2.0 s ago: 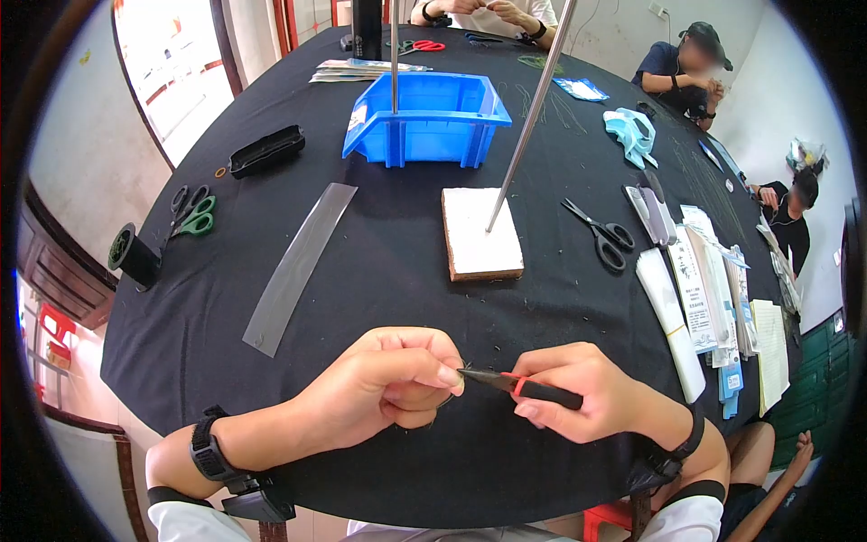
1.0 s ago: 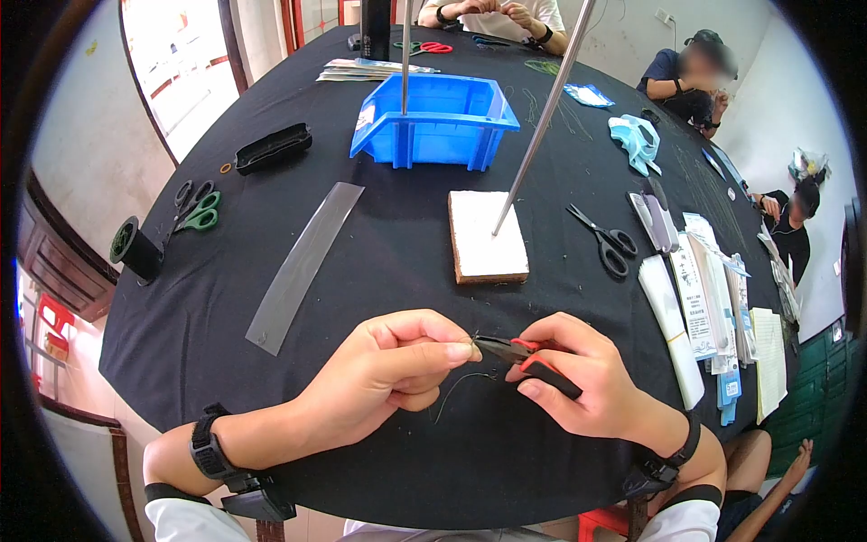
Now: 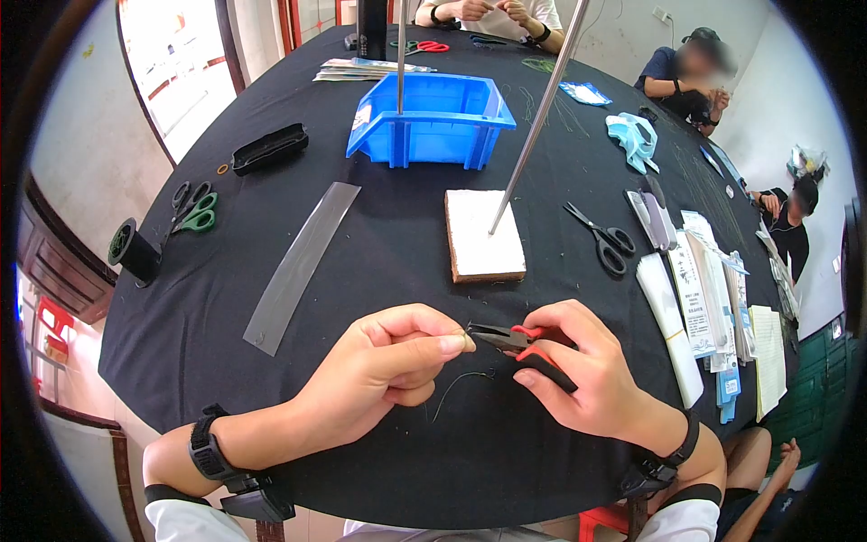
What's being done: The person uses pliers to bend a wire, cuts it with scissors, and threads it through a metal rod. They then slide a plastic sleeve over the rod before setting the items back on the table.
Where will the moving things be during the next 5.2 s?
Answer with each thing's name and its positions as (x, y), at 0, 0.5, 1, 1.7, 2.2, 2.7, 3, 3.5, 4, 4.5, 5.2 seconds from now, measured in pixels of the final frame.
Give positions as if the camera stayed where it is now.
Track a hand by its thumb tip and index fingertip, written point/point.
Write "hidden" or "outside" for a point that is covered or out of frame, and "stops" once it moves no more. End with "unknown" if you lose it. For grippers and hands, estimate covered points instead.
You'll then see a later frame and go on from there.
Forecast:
thin green wire: (455, 378) (455, 379) (454, 380) (450, 383) (449, 387) (449, 391) (450, 390) (450, 391) (445, 395) (441, 396) (438, 390)
left hand: (453, 338)/(463, 346) (455, 339)/(464, 349) (455, 344)/(462, 352) (453, 345)/(456, 351) (450, 350)/(452, 352) (456, 356)/(454, 358) (456, 354)/(457, 356) (453, 353)/(456, 357) (444, 335)/(444, 338) (445, 333)/(443, 338) (447, 343)/(444, 339)
right hand: (516, 380)/(529, 355) (515, 381)/(530, 357) (516, 387)/(532, 366) (519, 373)/(536, 349) (515, 383)/(542, 357) (511, 380)/(529, 346) (517, 371)/(532, 345) (510, 373)/(529, 343) (514, 372)/(531, 340) (516, 371)/(517, 346) (535, 356)/(531, 353)

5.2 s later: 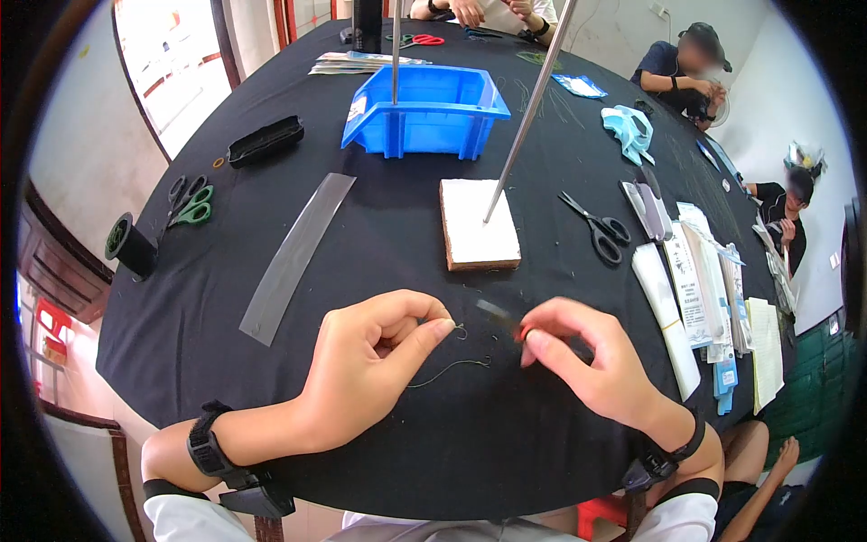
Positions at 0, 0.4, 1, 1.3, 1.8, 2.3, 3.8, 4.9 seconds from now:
black scissors: (596, 224) (596, 224) (595, 244) (580, 266) (499, 361) (497, 364) (489, 363) (553, 284)
thin green wire: (433, 377) (440, 369) (451, 362) (441, 362) (447, 356) (444, 358) (434, 359) (455, 365)
left hand: (442, 329)/(439, 325) (440, 315)/(436, 317) (450, 336)/(447, 332) (448, 330)/(443, 329) (446, 330)/(439, 327) (445, 326)/(442, 330) (437, 312)/(438, 324) (473, 304)/(468, 312)
right hand: (530, 343)/(527, 340) (568, 285)/(578, 259) (613, 266)/(622, 252) (592, 300)/(579, 296) (517, 419)/(510, 395) (510, 416)/(512, 394) (496, 404)/(505, 399) (569, 289)/(566, 261)

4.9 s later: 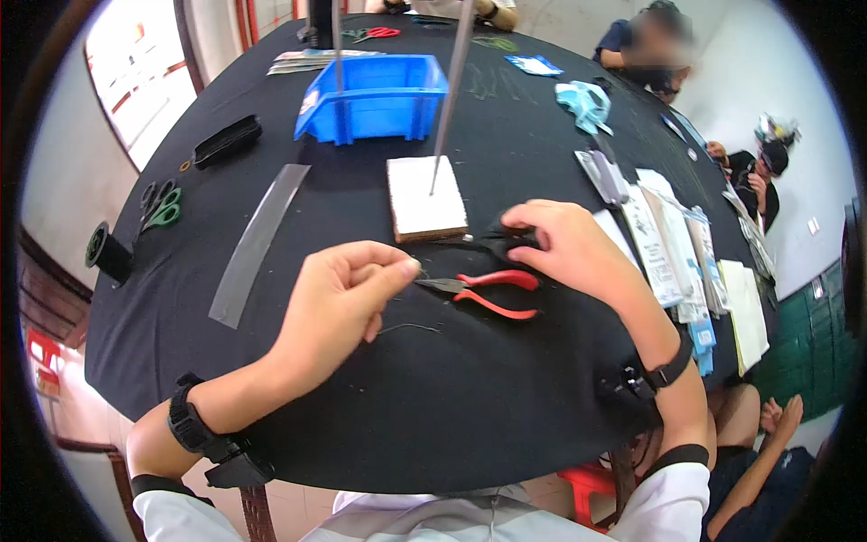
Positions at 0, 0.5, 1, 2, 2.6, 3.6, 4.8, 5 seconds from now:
black scissors: (493, 244) (508, 219) stops
thin green wire: (401, 327) (420, 327) (455, 230) (473, 171) (476, 185) (463, 85) (374, 96) (371, 97)
left hand: (411, 265)/(411, 276) (464, 234)/(461, 241) (451, 224)/(453, 236) (412, 152)/(432, 163) (424, 168)/(450, 198) (427, 184)/(457, 210) (367, 110)/(395, 148) (361, 110)/(387, 153)
right hand: (518, 253)/(512, 225) (527, 187)/(533, 193) (467, 244)/(472, 228) (516, 163)/(515, 170) (496, 141)/(494, 153) outside (432, 325)/(423, 323) (429, 318)/(425, 319)

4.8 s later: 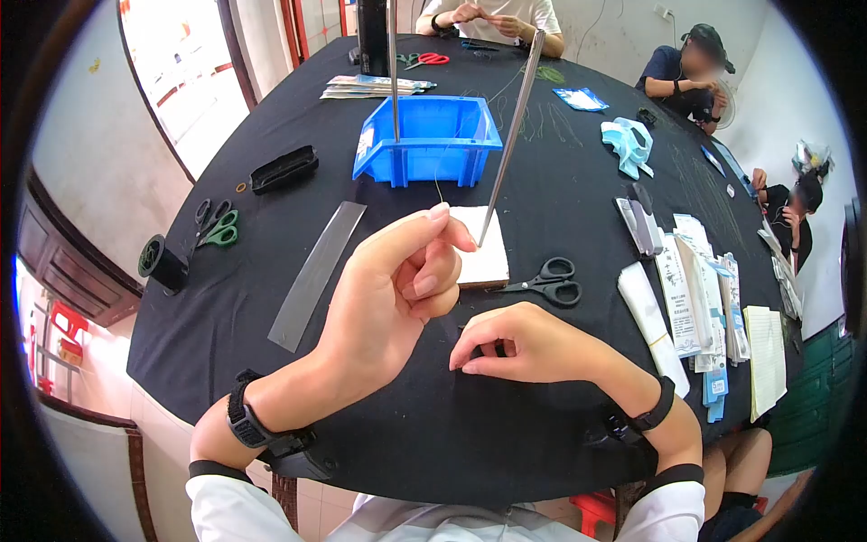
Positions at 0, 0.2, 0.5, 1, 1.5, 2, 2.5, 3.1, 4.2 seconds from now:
red and black needle-nose pliers: (499, 346) (499, 346) (499, 346) (499, 346) (499, 346) (499, 346) (499, 346) (499, 346) (544, 240)
thin green wire: (439, 194) (435, 193) (453, 197) (464, 206) (470, 198) (475, 193) (470, 195) (478, 194) (467, 196)
left hand: (433, 205)/(456, 248) (426, 203)/(449, 248) (436, 210)/(454, 264) (448, 216)/(464, 271) (459, 229)/(452, 195) (522, 314)/(514, 331) (513, 295)/(537, 281) (509, 297)/(512, 296) (511, 299)/(514, 289)
right hand: (471, 371)/(465, 368) (470, 366)/(466, 366) (481, 324)/(450, 308) (480, 378)/(466, 400) (513, 354)/(509, 367) (567, 284)/(565, 281) (542, 311)/(554, 302) (545, 303)/(555, 273) (532, 280)/(533, 278)

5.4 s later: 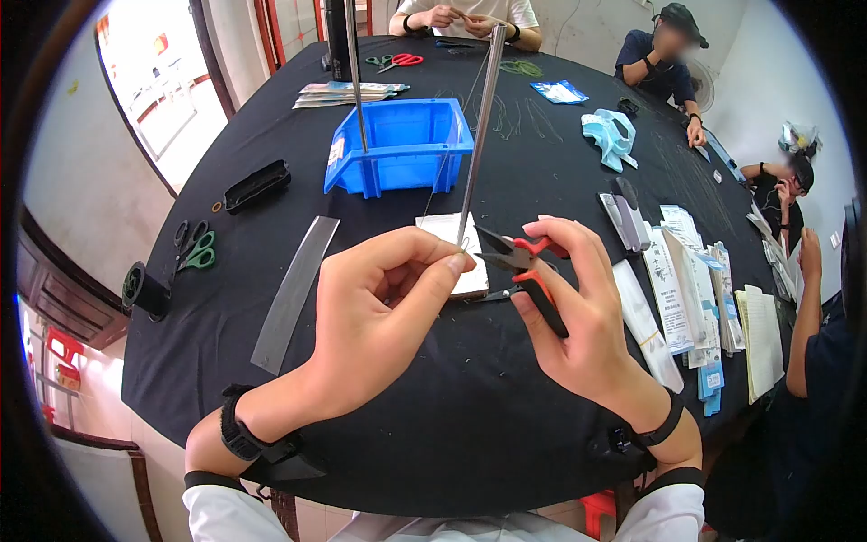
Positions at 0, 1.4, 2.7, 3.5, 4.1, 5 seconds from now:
red and black needle-nose pliers: (523, 259) (531, 272) (537, 273) (524, 291) (530, 304) (532, 334)
thin green wire: (439, 176) (443, 190) (444, 186) (442, 182) (438, 184) (456, 196)
left hand: (453, 264)/(463, 266) (460, 277)/(467, 276) (473, 266)/(478, 256) (455, 259)/(454, 247) (466, 277)/(466, 251) (490, 320)/(495, 281)
right hand: (521, 299)/(523, 261) (514, 300)/(544, 295) (523, 296)/(558, 287) (517, 339)/(494, 318) (531, 343)/(531, 361) (535, 369)/(536, 373)

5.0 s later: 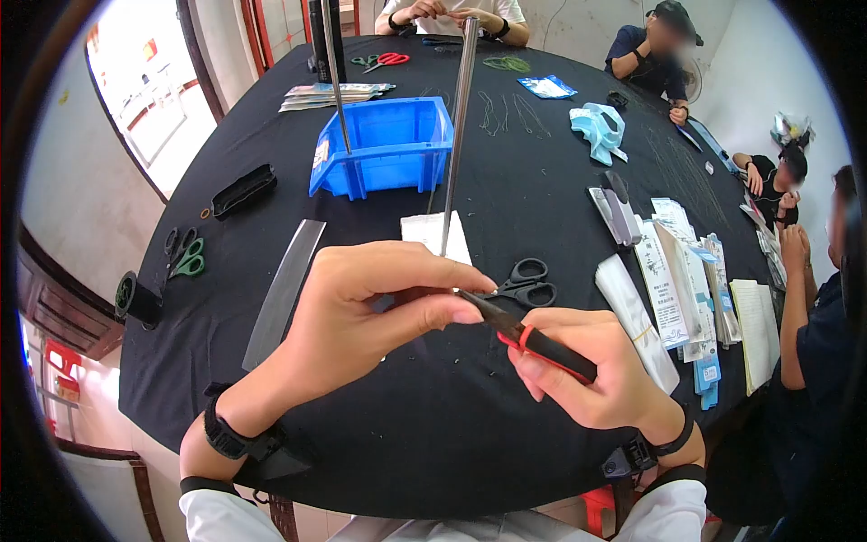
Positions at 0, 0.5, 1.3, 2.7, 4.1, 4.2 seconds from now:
red and black needle-nose pliers: (518, 335) (530, 339) (524, 337) (535, 352) (514, 324) (516, 326)
thin green wire: (433, 196) (436, 196) (423, 193) (445, 187) (402, 198) (403, 197)
left hand: (471, 323)/(476, 282) (471, 338)/(474, 287) (459, 333)/(477, 284) (476, 354)/(476, 300) (445, 300)/(456, 291) (446, 302)/(457, 294)
right hand: (521, 370)/(523, 374) (533, 384)/(533, 378) (530, 377)/(531, 362) (524, 393)/(525, 380) (513, 359)/(501, 369) (514, 362)/(497, 369)

